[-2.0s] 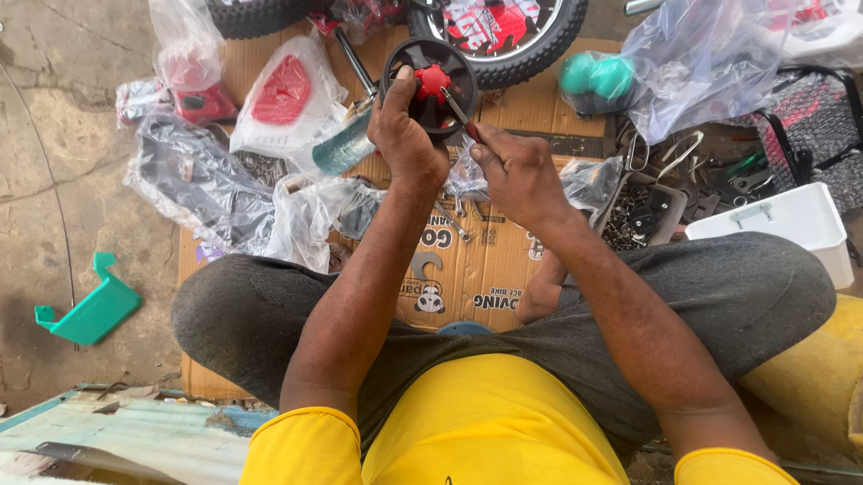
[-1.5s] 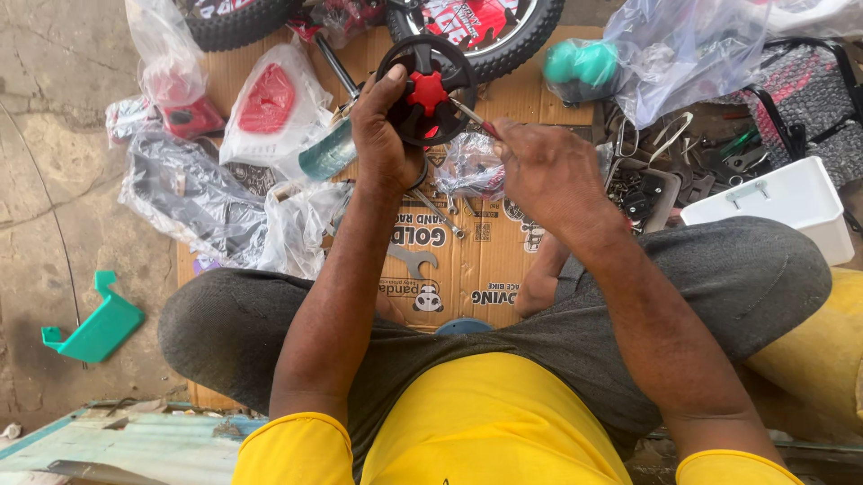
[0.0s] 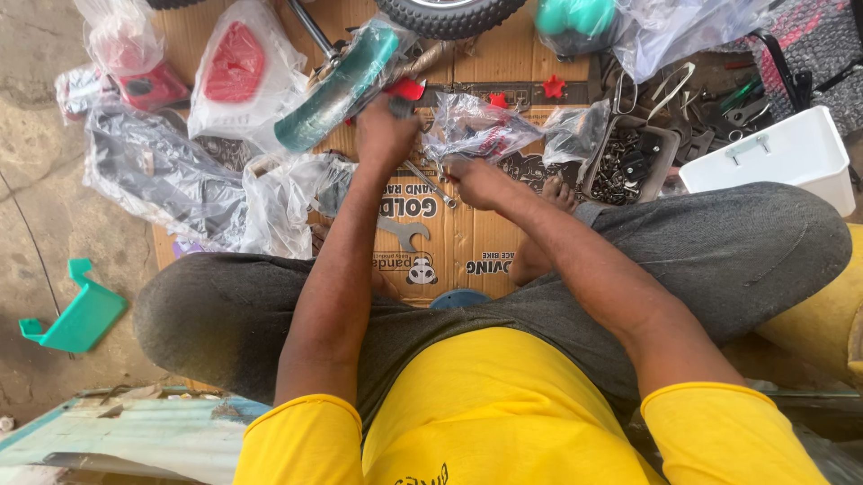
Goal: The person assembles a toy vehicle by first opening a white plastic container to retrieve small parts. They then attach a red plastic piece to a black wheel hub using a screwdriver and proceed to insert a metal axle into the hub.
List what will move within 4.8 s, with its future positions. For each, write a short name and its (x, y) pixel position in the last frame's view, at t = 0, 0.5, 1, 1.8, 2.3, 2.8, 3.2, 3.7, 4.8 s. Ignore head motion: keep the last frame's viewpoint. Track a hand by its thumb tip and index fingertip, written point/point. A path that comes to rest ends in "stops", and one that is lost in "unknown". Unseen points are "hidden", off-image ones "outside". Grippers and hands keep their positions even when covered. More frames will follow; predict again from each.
black plastic training wheel: (399, 110) (412, 213) stops
red-handled screwdriver: hidden (484, 203) (484, 203) (484, 203) (484, 203) (527, 183) (455, 107) (533, 123) (489, 211)
clear plastic bag with red print: (479, 131) (472, 133) (454, 89) (463, 63) (405, 37) (372, 114) (381, 78) (420, 65) (388, 94)
left hand: (417, 119)/(404, 107) (391, 144)/(388, 138) (432, 97)/(419, 72) (444, 85)/(435, 83) (398, 39)/(365, 59) (378, 74)/(353, 83) (377, 35)/(359, 51) (439, 89)/(428, 98) (369, 72)/(351, 86)
right hand: (461, 183)/(451, 175) (478, 152)/(479, 139) (498, 57)/(486, 54) (486, 5)/(455, 11) (481, 163)/(483, 162) (483, 193)/(491, 188) (457, 117)/(491, 127) (458, 81)/(476, 96) (371, 136)/(383, 130)

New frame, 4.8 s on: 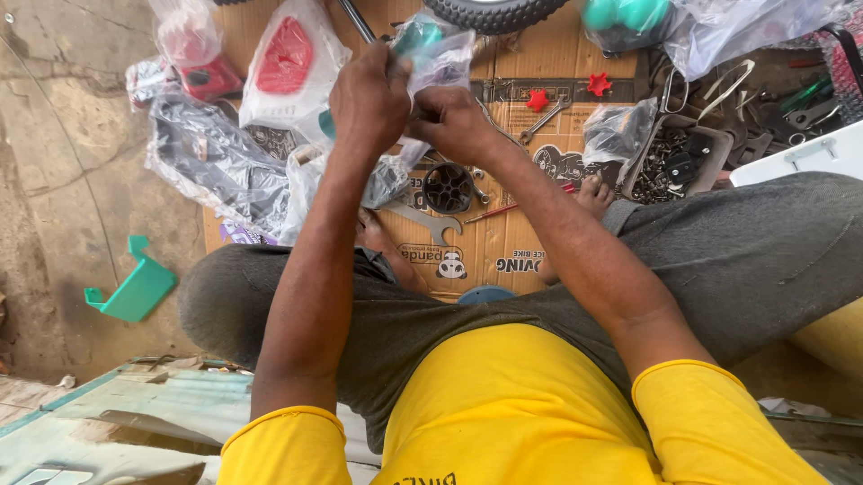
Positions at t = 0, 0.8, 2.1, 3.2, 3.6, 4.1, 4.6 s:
clear plastic bag with red print: (429, 88) (402, 129) (446, 102) (508, 116) (493, 107) (517, 92) (504, 108)
left hand: (411, 65)/(394, 79) (367, 74)/(364, 94) (453, 95)/(440, 116) (519, 141)/(512, 146) (538, 157)/(536, 148) (433, 44)/(437, 47) (443, 62)/(442, 87)
right hand: (410, 129)/(422, 124) (417, 177)/(414, 183) (446, 138)/(444, 104) (504, 93)/(486, 97) (505, 90)/(486, 89) (528, 81)/(496, 61) (506, 96)/(478, 69)

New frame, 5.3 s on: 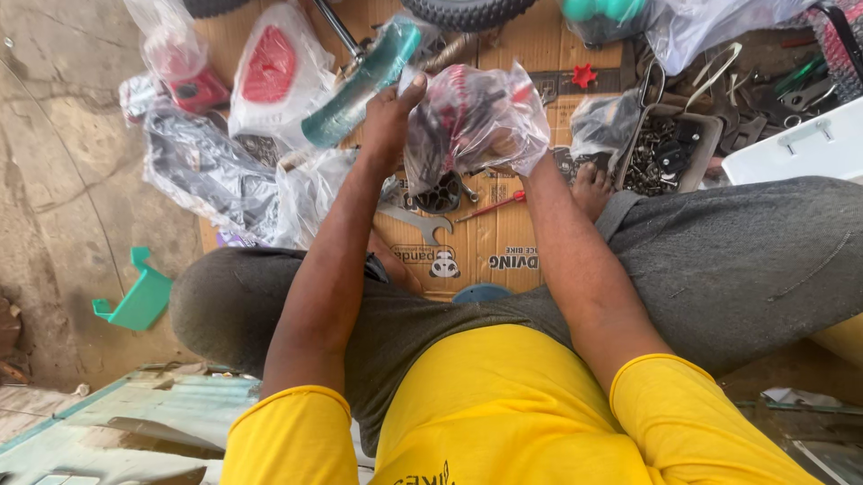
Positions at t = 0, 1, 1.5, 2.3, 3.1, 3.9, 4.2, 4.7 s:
clear plastic bag with red print: (472, 121) (483, 118) (478, 93) (488, 116) (453, 108) (464, 72) (481, 90) (500, 76)
black metal wheel bracket: hidden hidden (471, 157) (480, 182) hidden (448, 143) stops
black metal wheel bracket: hidden hidden hidden hidden (521, 129) (506, 133) stops
left hand: (417, 78)/(422, 93) (451, 73)/(452, 68) (429, 53)/(437, 54) (462, 103)/(447, 105) (433, 96)/(429, 100) (455, 80)/(429, 65) (454, 94)/(443, 71) (451, 58)/(445, 49)
right hand: (486, 85)/(476, 60) (500, 102)/(481, 100) (504, 80)/(489, 72) (487, 87)/(474, 71) (572, 90)/(578, 101) (492, 131)/(492, 138) (533, 87)/(524, 104) (560, 54)/(553, 72)

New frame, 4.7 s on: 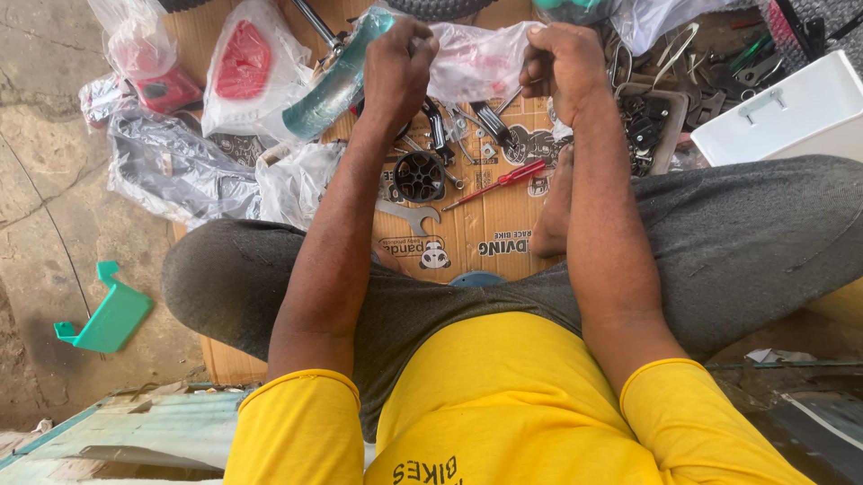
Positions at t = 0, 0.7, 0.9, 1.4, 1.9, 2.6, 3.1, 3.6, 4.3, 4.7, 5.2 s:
small clear hardware packet: hidden (455, 129) (455, 129) (455, 129) (455, 126) (443, 83) (424, 81) (439, 76) (426, 76) hidden hidden
left hand: (430, 44)/(424, 37) (155, 10)/(157, 14) outside (327, 64)/(341, 65) (396, 46)/(397, 52) (410, 74)/(393, 67) (413, 70)/(413, 78) (425, 74)/(422, 71) (404, 72)/(411, 57) (402, 116)/(396, 101) (410, 109)/(401, 95)
right hand: (536, 36)/(530, 54) (492, 28)/(485, 39) (482, 88)/(485, 94) (453, 135)/(457, 121) (451, 129)/(458, 105) (450, 72)/(453, 70) (424, 56)/(426, 68) (464, 30)/(437, 66) (465, 45)/(429, 81) (509, 84)/(508, 85) (525, 96)/(526, 93)

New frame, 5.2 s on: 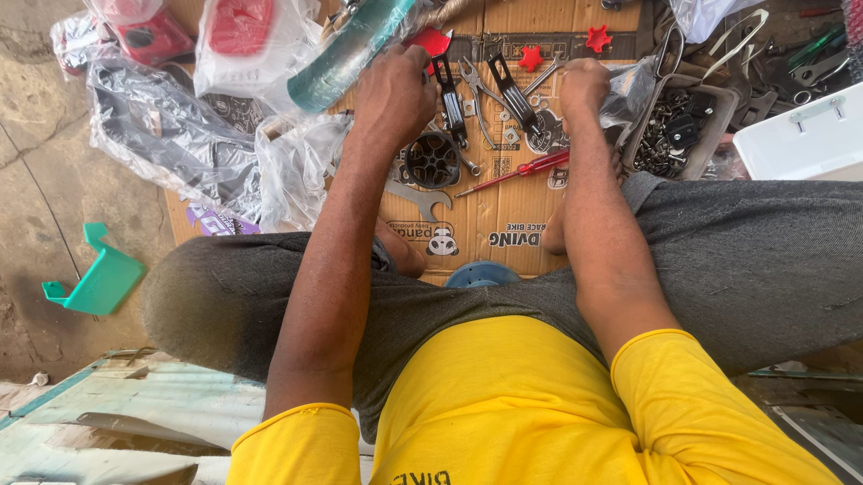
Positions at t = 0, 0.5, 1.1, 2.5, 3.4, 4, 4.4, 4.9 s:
black plastic training wheel: (431, 159) (431, 159) (433, 159) outside (497, 23) (512, 58) (510, 60) (528, 22)
black metal wheel bracket: (514, 96) (485, 73) (414, 24) (429, 50) (459, 72) (481, 88) (469, 65) (486, 48)
left hand: (429, 83)/(421, 66) (440, 92)/(453, 55) (430, 54)/(423, 50) (441, 59)/(438, 26) (491, 84)/(488, 67) (470, 119)/(466, 102) (467, 95)/(453, 95) (501, 70)/(473, 48)
right hand: (555, 71)/(556, 68) (508, 81)/(508, 75) (452, 137)/(464, 129) (460, 40)/(481, 9) (487, 50)/outside (537, 37)/outside outside outside

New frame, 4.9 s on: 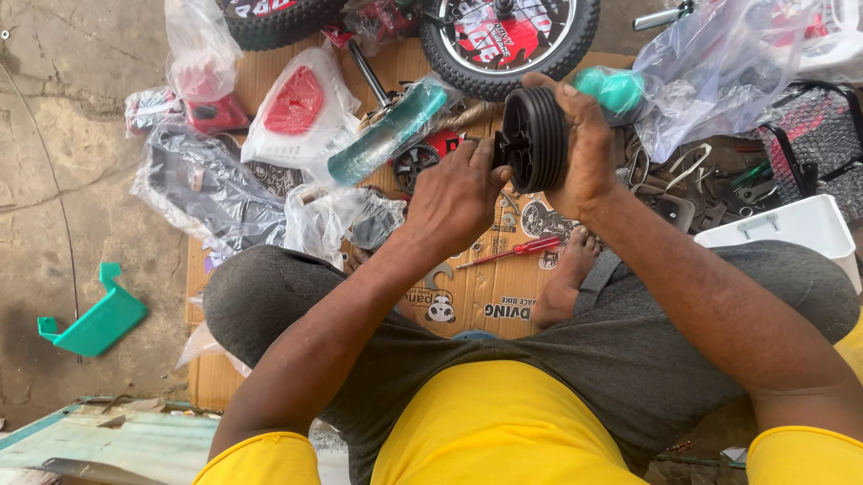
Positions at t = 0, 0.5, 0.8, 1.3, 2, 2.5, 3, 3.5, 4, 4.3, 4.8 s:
black plastic training wheel: (535, 139) (539, 213) (539, 214) (569, 222) (565, 215) (484, 109) (529, 156) (491, 140) (477, 136) (506, 146) (487, 146)
black metal wheel bracket: (499, 151) (505, 216) hidden hidden hidden (468, 218) (469, 241) (456, 227) (445, 215) (462, 223) (450, 230)
left hand: (509, 168)/(487, 150) (500, 205)/(494, 236) (518, 225)/(491, 207) (540, 231)/(518, 228) (536, 222)/(529, 229) (487, 135)/(491, 153) (491, 154)/(515, 174) (498, 156)/(486, 156) (484, 165)/(466, 145) (495, 163)/(496, 156) (436, 121)/(472, 139)
right hand: (568, 87)/(526, 81) (534, 233)/(538, 167) (573, 176)/(539, 166) (590, 212)/(583, 178) (571, 217)/(560, 165) (566, 190)/(546, 228) (547, 216)/(548, 100) (519, 105)/(525, 116) (539, 196)/(538, 183) (525, 189)/(531, 183) (535, 202)/(540, 196)

